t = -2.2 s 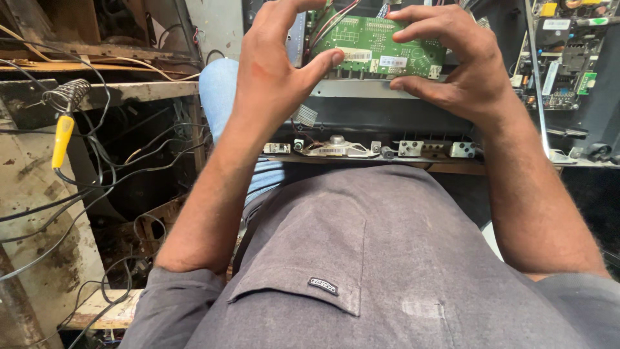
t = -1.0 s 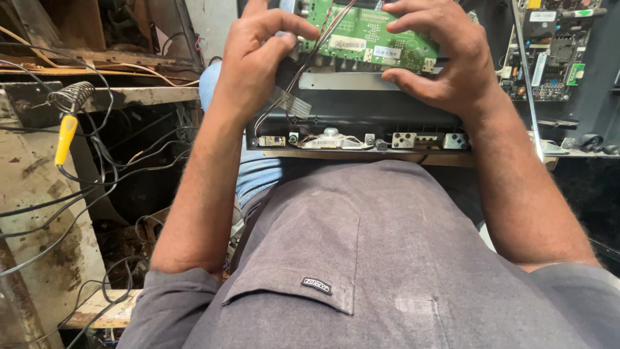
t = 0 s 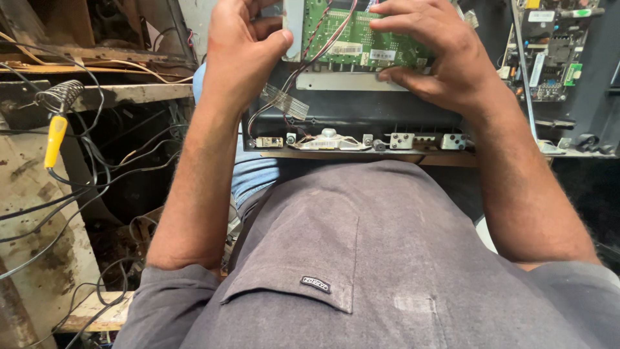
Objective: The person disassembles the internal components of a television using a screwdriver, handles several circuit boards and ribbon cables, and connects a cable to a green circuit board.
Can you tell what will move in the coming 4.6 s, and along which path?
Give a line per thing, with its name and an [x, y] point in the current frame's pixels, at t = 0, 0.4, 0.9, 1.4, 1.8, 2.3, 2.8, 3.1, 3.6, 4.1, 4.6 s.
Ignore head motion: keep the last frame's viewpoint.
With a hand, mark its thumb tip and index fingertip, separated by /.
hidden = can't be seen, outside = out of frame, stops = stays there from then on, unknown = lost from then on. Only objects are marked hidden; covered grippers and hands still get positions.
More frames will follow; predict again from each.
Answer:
green L-shaped circuit board: [364, 41] [363, 47] [345, 56] [339, 63] [339, 63] [340, 62] [340, 60] [336, 62] [339, 56] [355, 63] [364, 63]
silver metal side bracket: [294, 21] [297, 21] [284, 12] [291, 4] [287, 3] [285, 2] [285, 3] [283, 2] [278, 3] [278, 0] outside
left hand: [288, 36]/outside [291, 44]/[283, 1] [283, 63]/outside [276, 75]/[275, 12] [280, 70]/[271, 14] [293, 53]/[271, 4] [292, 48]/[271, 1] [287, 37]/outside [279, 35]/outside [319, 43]/outside [355, 70]/[370, 29]
right hand: [380, 78]/[378, 27] [374, 82]/[364, 21] [377, 72]/[359, 40] [371, 76]/[365, 48] [374, 69]/[373, 51] [377, 63]/[368, 56] [368, 63]/[362, 43] [383, 67]/[351, 44] [393, 58]/[383, 33] [420, 68]/[424, 35] [419, 66]/[416, 42]

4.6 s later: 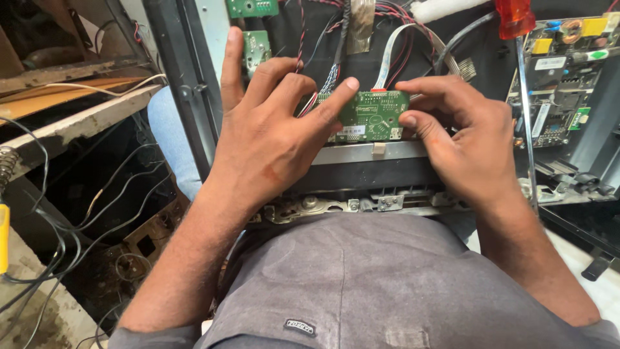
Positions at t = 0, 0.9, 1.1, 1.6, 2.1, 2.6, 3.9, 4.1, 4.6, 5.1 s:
green L-shaped circuit board: [347, 114] [348, 119] [346, 114] [343, 115] [334, 114] [328, 106] [329, 112] [331, 104] [336, 103] [343, 99]
left hand: [337, 124]/[352, 83] [328, 116]/[349, 83] [344, 157]/[353, 77] [347, 161]/[355, 74] [232, 97]/[176, 42] [250, 98]/[232, 47] [248, 92]/[225, 30] [250, 90]/[230, 29] [266, 57]/outside [272, 46]/[285, 19]
right hand: [411, 112]/[408, 85] [405, 112]/[394, 82] [429, 102]/[412, 73] [445, 118]/[443, 97] [353, 146]/[352, 88] [297, 59]/[289, 16] [296, 74]/[287, 25] [298, 73]/[287, 20] [300, 57]/[297, 31] [304, 53]/[310, 38]

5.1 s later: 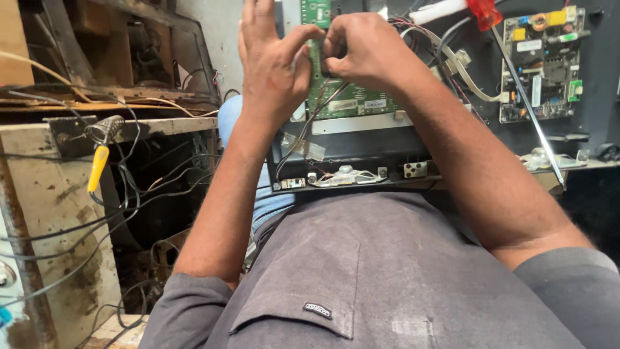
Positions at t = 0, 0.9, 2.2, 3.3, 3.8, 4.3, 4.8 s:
green L-shaped circuit board: [356, 95] [345, 96] [341, 91] [337, 98] [338, 96] [338, 96] [330, 98]
left hand: [305, 54]/[315, 34] [277, 107]/[279, 4] [290, 122]/[286, 8] [304, 72]/[296, 24] [308, 71]/[309, 22] [306, 66]/[302, 15] [281, 50]/[299, 23]
right hand: [328, 62]/[333, 53] [327, 80]/[313, 46] [349, 108]/[327, 63] [323, 146]/[320, 75] [324, 131]/[318, 71] [327, 135]/[322, 128] [324, 139]/[318, 112]

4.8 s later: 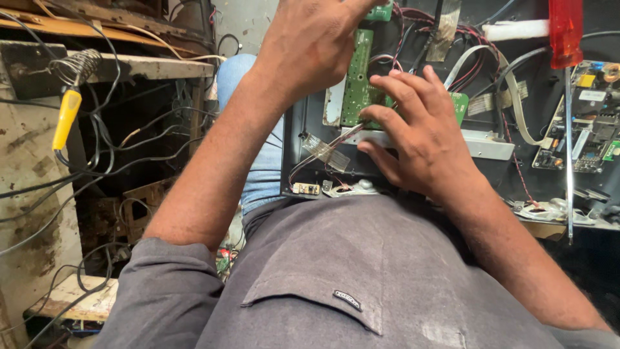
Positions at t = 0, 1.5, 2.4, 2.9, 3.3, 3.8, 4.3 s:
green L-shaped circuit board: [383, 101] [386, 106] [380, 111] [420, 106] [421, 103] [416, 102] [408, 101]
left hand: [341, 27]/outside [369, 39]/[374, 21] [368, 69]/[371, 53] [382, 159]/[390, 72] [386, 154]/[396, 75] [386, 156]/[386, 66] [323, 124]/[341, 93]
right hand: [362, 145]/[365, 115] [374, 134]/[377, 82] [372, 139]/[375, 89] [438, 140]/[496, 78] [449, 144]/[482, 86] [452, 145]/[476, 87] [451, 141]/[479, 93]

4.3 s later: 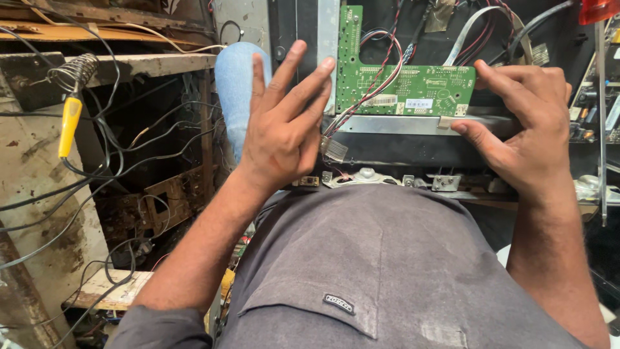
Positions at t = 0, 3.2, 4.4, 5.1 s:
green L-shaped circuit board: [399, 87] [444, 82] stops
long red-handled screwdriver: [602, 87] hidden outside outside
small screw: hidden hidden [464, 170] [495, 117]
left hand: [313, 118]/[328, 84] outside/[12, 179] [434, 172]/[453, 155] [443, 130]/[483, 45]

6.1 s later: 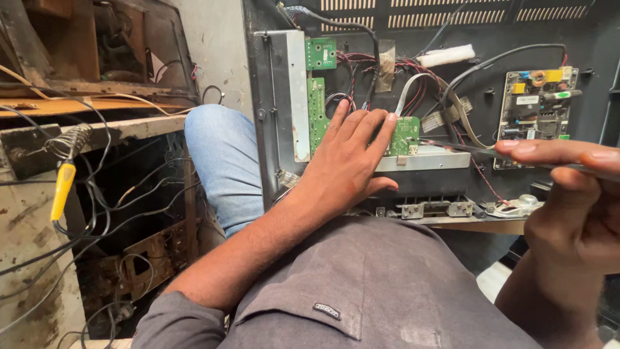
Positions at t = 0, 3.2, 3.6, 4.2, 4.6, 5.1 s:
long red-handled screwdriver: [523, 158] [556, 148] [545, 183] [514, 224] [500, 214] [478, 179]
right hand: [580, 167]/[578, 157] [598, 149]/outside outside/[603, 184] [610, 250]/[599, 227] [585, 233]/[591, 214] [551, 197]/[572, 172]

